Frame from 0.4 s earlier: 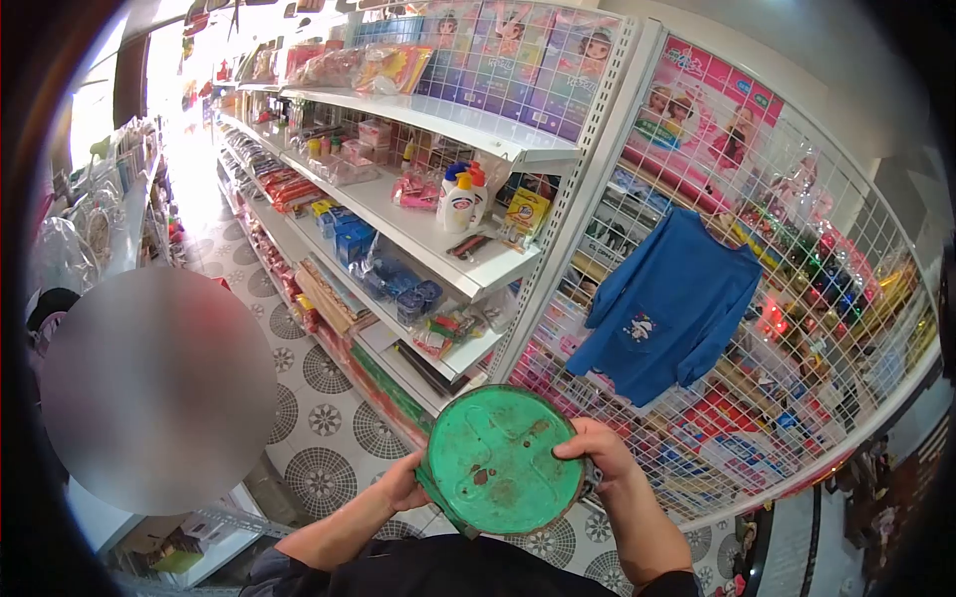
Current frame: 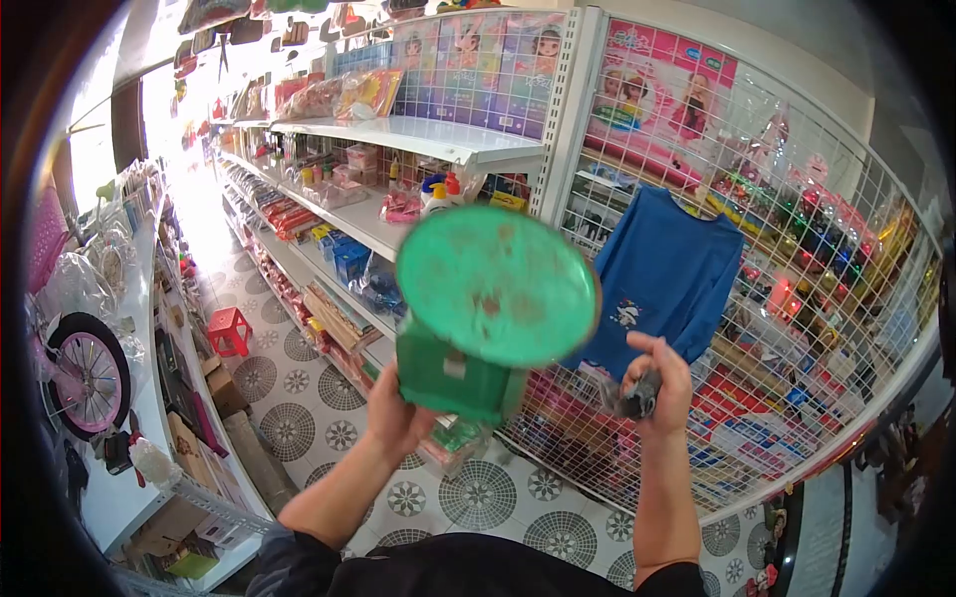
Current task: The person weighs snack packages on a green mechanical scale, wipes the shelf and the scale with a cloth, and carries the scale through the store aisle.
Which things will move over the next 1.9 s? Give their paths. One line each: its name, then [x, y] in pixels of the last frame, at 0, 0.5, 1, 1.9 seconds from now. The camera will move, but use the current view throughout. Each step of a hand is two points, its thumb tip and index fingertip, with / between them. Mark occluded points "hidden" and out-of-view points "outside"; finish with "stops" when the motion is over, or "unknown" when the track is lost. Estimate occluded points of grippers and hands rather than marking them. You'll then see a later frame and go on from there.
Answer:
green mechanical scale: [481, 325] [459, 82] [469, 72] [482, 83]
left hand: [404, 354]/[438, 342] [399, 126]/[434, 114] [428, 104]/[451, 101] [475, 68]/[496, 73]
right hand: [657, 343]/[630, 340] [613, 539]/[607, 542] [611, 509]/[609, 516] [472, 117]/[495, 107]

